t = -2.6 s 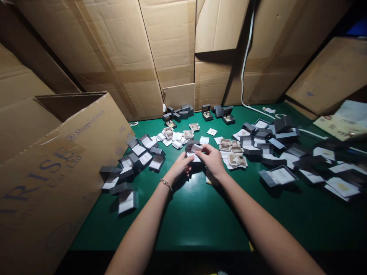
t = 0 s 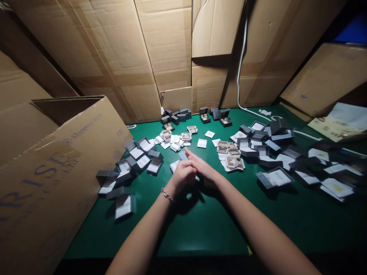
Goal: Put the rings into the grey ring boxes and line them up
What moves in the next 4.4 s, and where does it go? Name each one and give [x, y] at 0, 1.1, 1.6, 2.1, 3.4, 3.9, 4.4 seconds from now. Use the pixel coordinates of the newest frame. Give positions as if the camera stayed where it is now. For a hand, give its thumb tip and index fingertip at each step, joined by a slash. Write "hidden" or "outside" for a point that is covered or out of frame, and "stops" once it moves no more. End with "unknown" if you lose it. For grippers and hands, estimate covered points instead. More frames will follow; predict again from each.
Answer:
grey ring box with white lining: [179, 160] [157, 176] stops
grey hinged ring box: [225, 118] [220, 116] [215, 118] [209, 120] [180, 154] [191, 159] [192, 160]
closed grey ring box: [216, 114] [216, 114] [203, 118] stops
open grey ring box with beige insert: [205, 115] [205, 115] [194, 117] stops
white square insert pad: [202, 143] [202, 143] [202, 143] [202, 143] [199, 150] [197, 154] [195, 157]
left hand: [195, 170]/[199, 172] [179, 156]/[180, 154] [181, 156]/[183, 155] [182, 154]/[183, 151] [170, 149]/[185, 147] [177, 148]/[195, 152] [179, 147]/[197, 154]
right hand: [188, 155]/[183, 149] [217, 107]/[226, 104] [199, 123]/[203, 110] [205, 124]/[209, 115] [202, 150]/[201, 149] [197, 155]/[199, 155] [195, 157]/[196, 157]

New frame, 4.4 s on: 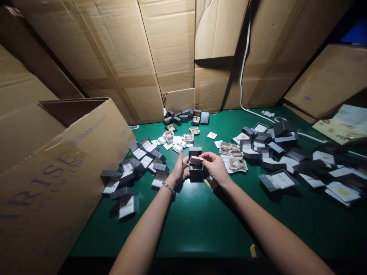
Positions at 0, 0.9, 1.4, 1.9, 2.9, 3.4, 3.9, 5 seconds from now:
grey hinged ring box: [196, 162] [196, 163] [197, 165] [202, 166] [187, 156] [181, 155] [182, 155] [192, 158]
left hand: [182, 148]/[199, 155] [198, 167]/[200, 159] [200, 167]/[201, 161] [200, 168]/[204, 162] [187, 156]/[192, 155] [179, 153]/[187, 153] [179, 152]/[188, 152] [188, 159]/[191, 155]
right hand: [198, 158]/[199, 158] [200, 162]/[196, 163] [198, 162]/[199, 154] [199, 168]/[193, 159] [206, 181]/[208, 172] [207, 157]/[206, 144] [204, 154]/[208, 146] [206, 159]/[208, 160]

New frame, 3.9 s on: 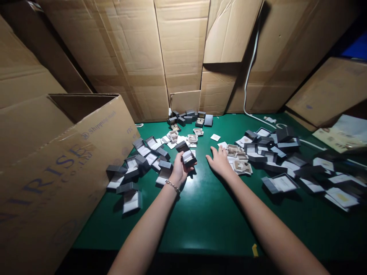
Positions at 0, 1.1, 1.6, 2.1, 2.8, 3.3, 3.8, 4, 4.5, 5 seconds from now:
grey hinged ring box: [186, 154] [196, 157] [192, 154] [193, 153] [198, 155] [197, 154] [198, 156] [200, 157] [210, 165] [202, 166]
white square lining card: hidden [212, 156] [212, 152] [208, 152] [203, 159] [201, 161] [204, 160] [205, 161] [208, 164] hidden
left hand: [184, 151]/[192, 152] [193, 158]/[196, 154] [181, 150]/[193, 151] [186, 153]/[192, 153] [198, 163]/[200, 155] [200, 164]/[200, 155] [196, 159]/[198, 156] [192, 154]/[202, 155] [200, 156]/[203, 159] [203, 163]/[203, 158]
right hand: [208, 155]/[211, 148] [210, 159]/[211, 160] [213, 154]/[212, 151] [209, 152]/[211, 153] [207, 156]/[207, 161] [205, 158]/[204, 163] [201, 158]/[201, 159] [201, 157]/[202, 161] [207, 155]/[210, 151] [202, 160]/[199, 156]

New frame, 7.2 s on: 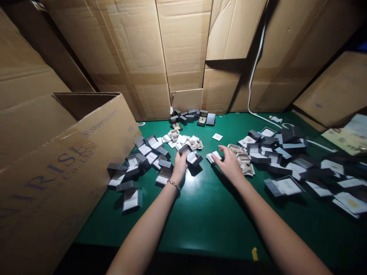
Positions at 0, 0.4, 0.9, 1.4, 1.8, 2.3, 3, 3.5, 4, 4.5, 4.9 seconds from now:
grey hinged ring box: [190, 156] [191, 155] [191, 156] [191, 153] [190, 151] [199, 157] [202, 162] [203, 162] [196, 154] [208, 160] [205, 162]
white square lining card: [213, 157] [209, 160] [208, 161] [209, 161] [213, 157] [219, 152] [208, 162] [208, 164] [208, 162] [207, 160] [204, 160]
left hand: [188, 152]/[186, 151] [189, 153]/[187, 151] [189, 153]/[188, 151] [192, 152]/[189, 150] [193, 152]/[189, 148] [203, 161]/[197, 151] [209, 171]/[200, 154] [210, 172]/[201, 156] [204, 161]/[192, 151] [201, 157]/[199, 162] [200, 154]/[202, 157]
right hand: [213, 156]/[217, 147] [206, 164]/[213, 145] [202, 167]/[211, 146] [205, 162]/[207, 156] [208, 157]/[214, 153] [215, 151]/[218, 147] [208, 166]/[203, 157] [208, 167]/[203, 159] [207, 160]/[211, 144] [211, 155]/[213, 149] [209, 158]/[210, 156]

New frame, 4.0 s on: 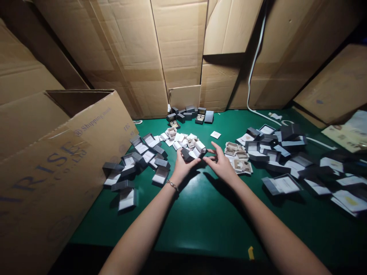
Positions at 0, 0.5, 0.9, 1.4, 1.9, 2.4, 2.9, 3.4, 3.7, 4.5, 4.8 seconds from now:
grey hinged ring box: [193, 152] [205, 159] [202, 161] [202, 162] [203, 162] [203, 163] [202, 164] stops
left hand: [201, 159]/[188, 150] [197, 156]/[196, 160] [196, 153]/[199, 156] [196, 153]/[199, 157] [197, 154]/[194, 161] [197, 155]/[194, 155] [199, 157]/[199, 154] stops
right hand: [204, 158]/[208, 143] [208, 153]/[210, 148] [205, 157]/[207, 155] [203, 158]/[205, 155] [205, 155]/[206, 157] [205, 158]/[202, 156] [204, 160]/[202, 159] [204, 160]/[202, 160] [204, 160]/[202, 158] [204, 161]/[204, 161] [202, 160]/[205, 152]

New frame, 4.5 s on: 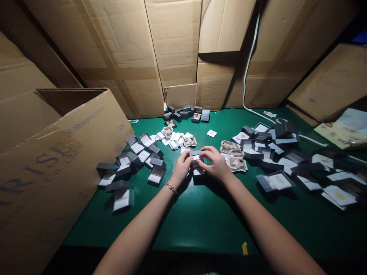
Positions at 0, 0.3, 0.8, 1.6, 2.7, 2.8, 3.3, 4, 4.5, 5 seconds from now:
grey hinged ring box: [198, 164] [198, 165] [199, 166] [196, 163] [196, 165] [196, 166] [197, 166] [195, 170] [196, 154] [194, 166]
white square lining card: [196, 163] [197, 162] [197, 162] [195, 159] [196, 162] [196, 162] [196, 162] [195, 167] [202, 157] [194, 169]
left hand: [194, 157]/[194, 153] [194, 156]/[194, 153] [196, 155]/[195, 155] [194, 154]/[193, 152] [197, 155]/[195, 157] [197, 155]/[195, 157] [197, 156]/[196, 156] [197, 158]/[197, 157] [193, 157]/[192, 148] [195, 159]/[194, 161]
right hand: [200, 160]/[200, 160] [198, 159]/[200, 151] [199, 155]/[197, 151] [197, 158]/[195, 152] [196, 156]/[195, 153] [197, 156]/[195, 154] [197, 156]/[195, 154] [197, 158]/[195, 151] [200, 156]/[203, 152] [196, 158]/[200, 158]

